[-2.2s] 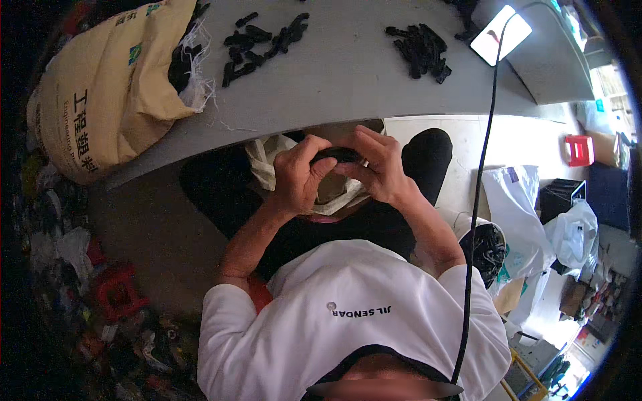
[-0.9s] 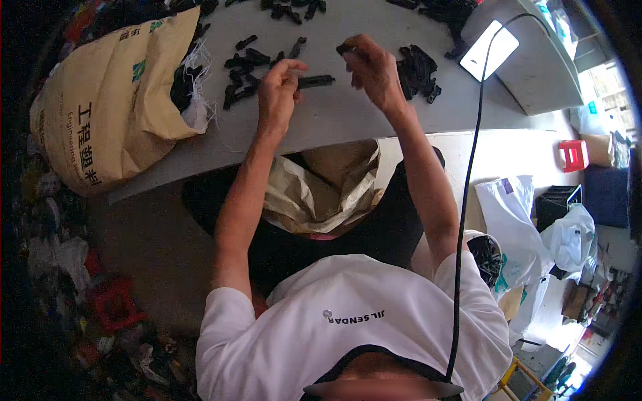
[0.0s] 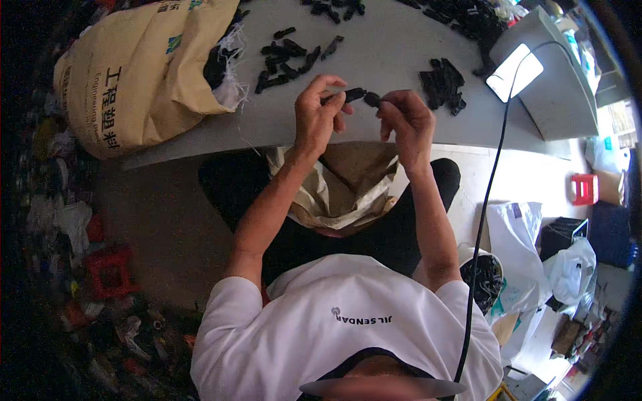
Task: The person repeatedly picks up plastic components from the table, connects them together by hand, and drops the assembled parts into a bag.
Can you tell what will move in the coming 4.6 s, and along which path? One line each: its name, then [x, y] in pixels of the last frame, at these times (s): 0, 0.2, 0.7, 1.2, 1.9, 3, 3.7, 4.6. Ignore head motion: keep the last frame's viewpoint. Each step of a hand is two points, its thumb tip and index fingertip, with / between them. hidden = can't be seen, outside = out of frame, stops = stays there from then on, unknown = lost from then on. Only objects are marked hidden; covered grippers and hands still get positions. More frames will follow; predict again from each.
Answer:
long black plastic housing: [347, 96] [357, 109] [361, 124] [357, 136] [335, 170] hidden hidden hidden
black plastic clip: [373, 100] [374, 111] [375, 132] [372, 145] [350, 173] hidden hidden hidden
long black plastic housing: [310, 60] [310, 60] [310, 60] [310, 60] [310, 60] [356, 93] [361, 109] [369, 124]
black plastic clip: hidden hidden hidden hidden hidden [380, 95] [376, 120] [381, 128]
left hand: [342, 92]/[347, 94] [359, 99]/[365, 101] [366, 129]/[365, 119] [363, 143]/[359, 136] [330, 98]/[322, 85] [341, 92]/[356, 86] [360, 117]/[361, 100] [371, 137]/[369, 116]
right hand: [387, 104]/[383, 100] [371, 112]/[373, 111] [369, 140]/[380, 130] [365, 154]/[375, 139] [346, 181]/[351, 166] [388, 91]/[386, 85] [370, 126]/[380, 117] [381, 133]/[382, 126]

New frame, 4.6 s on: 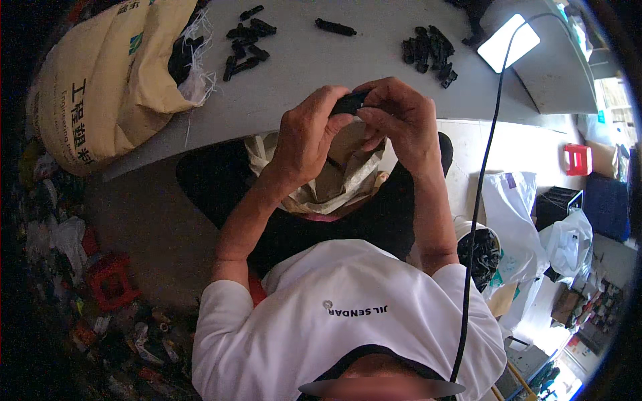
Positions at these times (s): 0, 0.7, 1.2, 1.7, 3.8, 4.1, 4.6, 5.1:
long black plastic housing: [346, 103] [341, 117] [338, 140] hidden hidden hidden hidden hidden
black plastic clip: [361, 104] [361, 121] [354, 146] hidden hidden hidden hidden hidden
long black plastic housing: [336, 27] [336, 27] [336, 27] [339, 34] [334, 112] [329, 132] [322, 145] [328, 151]
black plastic clip: hidden hidden hidden [399, 52] [352, 119] [352, 135] [345, 145] [351, 151]
left hand: [350, 116]/[347, 93] [343, 124]/[335, 111] [338, 114]/[332, 97] [335, 36]/[336, 26] [340, 121]/[333, 109] [339, 137]/[332, 122] [332, 149]/[326, 135] [341, 161]/[334, 142]
right hand: [362, 111]/[362, 102] [347, 134]/[352, 109] [344, 153]/[346, 136] [415, 52]/[404, 44] [345, 132]/[351, 107] [343, 146]/[350, 121] [338, 160]/[338, 134] [335, 163]/[341, 139]

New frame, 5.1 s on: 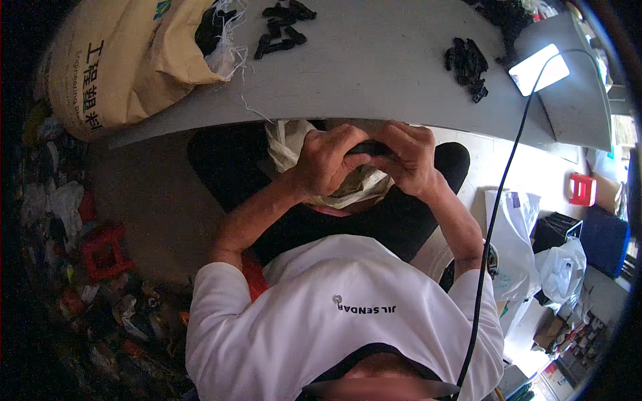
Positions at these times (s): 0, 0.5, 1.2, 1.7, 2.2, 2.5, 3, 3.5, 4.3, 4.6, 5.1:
bunch of black plastic clips: [278, 34] [278, 34] [278, 34] [278, 34] [282, 26] [297, 44] [422, 54] [428, 55] [436, 59] stops
long black plastic housing: hidden hidden hidden hidden hidden [287, 8] [313, 27] [318, 39] [342, 81] [362, 91] [364, 108]
black plastic clip: hidden hidden hidden hidden hidden hidden hidden [411, 71] [393, 62] [387, 79] [382, 118]
left hand: [368, 159]/[365, 138] [365, 148]/[352, 136] [362, 151]/[356, 143] [351, 144]/[343, 131] [252, 36]/[250, 34] [269, 17]/[269, 11] [308, 31]/[311, 17] [327, 42]/[328, 34] [338, 58]/[349, 61] [351, 64]/[363, 80] [375, 116]/[376, 102]
right hand: [364, 160]/[373, 137] [363, 162]/[374, 143] [357, 164]/[366, 144] [356, 160]/[361, 143] [262, 40]/[263, 19] [286, 58]/[285, 37] [415, 66]/[414, 46] [423, 70]/[414, 57] [402, 71]/[408, 64] [392, 96]/[396, 83] [379, 122]/[390, 110]

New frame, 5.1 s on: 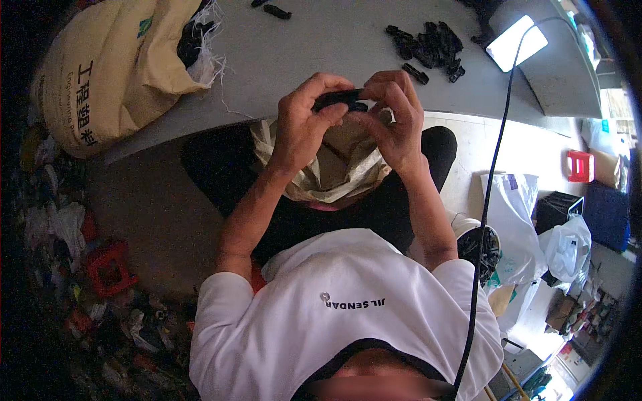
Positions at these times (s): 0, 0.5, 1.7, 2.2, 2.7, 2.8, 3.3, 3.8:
long black plastic housing: [337, 98] [339, 120] [341, 151] [326, 142] hidden hidden hidden hidden
black plastic clip: [357, 106] [354, 128] [359, 153] [342, 152] hidden hidden hidden hidden
long black plastic housing: [277, 12] [277, 12] [277, 12] [277, 12] [260, 3] [267, 8] [322, 50] [344, 88]
black plastic clip: [415, 73] [415, 73] [415, 73] [415, 73] [402, 67] [399, 68] [382, 70] [372, 92]
left hand: [349, 105]/[349, 92] [347, 130]/[340, 112] [344, 163]/[337, 143] [307, 118]/[310, 97] [273, 14]/[278, 8] [272, 15]/[275, 7] [314, 42]/[317, 40] [350, 90]/[357, 81]
right hand: [355, 110]/[363, 98] [346, 142]/[360, 125] [348, 165]/[350, 148] [355, 153]/[357, 138] [411, 72]/[411, 63] [408, 70]/[406, 60] [390, 75]/[392, 71] [367, 95]/[376, 88]

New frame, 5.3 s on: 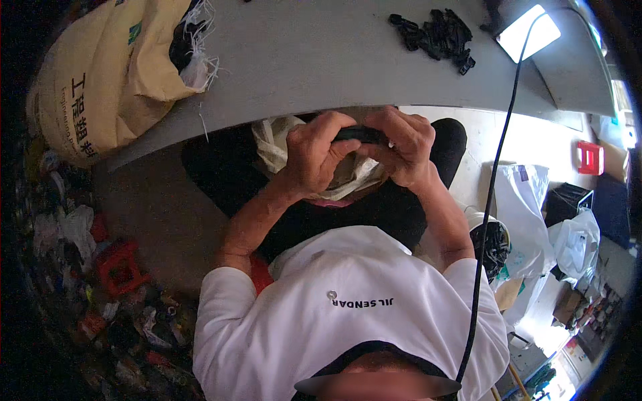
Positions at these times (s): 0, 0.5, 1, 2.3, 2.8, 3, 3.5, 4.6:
bunch of long black plastic housings: hidden hidden outside [330, 31] [316, 33] stops
long black plastic housing: hidden hidden hidden hidden [321, 56] [345, 54] [334, 45] [353, 90]
black plastic clip: hidden hidden hidden hidden [405, 42] [380, 52] [382, 46] [371, 102]
left hand: [358, 138]/[352, 120] [260, 10]/outside [313, 8]/outside [335, 42]/[344, 19] [330, 61]/[320, 48] [339, 66]/[333, 52] [339, 50]/[338, 40] [362, 104]/[356, 80]
right hand: [357, 150]/[366, 124] [343, 121]/[350, 109] [331, 12]/outside [402, 46]/[396, 30] [407, 53]/[416, 45] [386, 60]/[392, 48] [388, 53]/[386, 43] [365, 110]/[374, 98]

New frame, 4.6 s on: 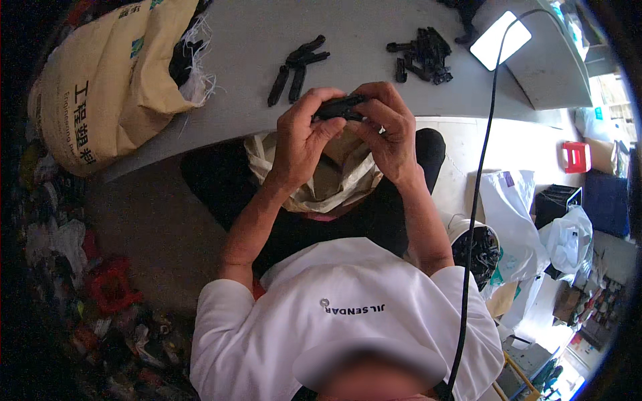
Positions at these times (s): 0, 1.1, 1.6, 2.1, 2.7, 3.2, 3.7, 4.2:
long black plastic housing: [338, 105] [327, 148] hidden hidden hidden hidden hidden hidden
black plastic clip: [354, 115] [346, 149] hidden hidden hidden hidden hidden hidden
long black plastic housing: [297, 84] [297, 84] [314, 69] [326, 59] [319, 69] [332, 91] [335, 103] [334, 108]
black plastic clip: hidden hidden hidden [389, 60] [375, 75] [362, 96] [355, 108] [351, 114]
black plastic clip: [400, 70] [400, 70] [392, 62] [362, 53] stops
black plastic clip: [399, 47] [399, 47] [399, 47] [384, 41] stops
left hand: [346, 116]/[340, 95] [330, 120]/[315, 106] [317, 76]/[306, 65] [318, 65]/[316, 54] [334, 77]/[328, 62] [328, 71]/[334, 74] [346, 108]/[338, 86] [345, 116]/[337, 97]
right hand: [349, 123]/[358, 112] [339, 153]/[340, 138] [394, 64]/[403, 60] [390, 58]/[383, 45] [382, 84]/[383, 76] [353, 98]/[353, 92] [348, 115]/[357, 101] [346, 123]/[355, 108]

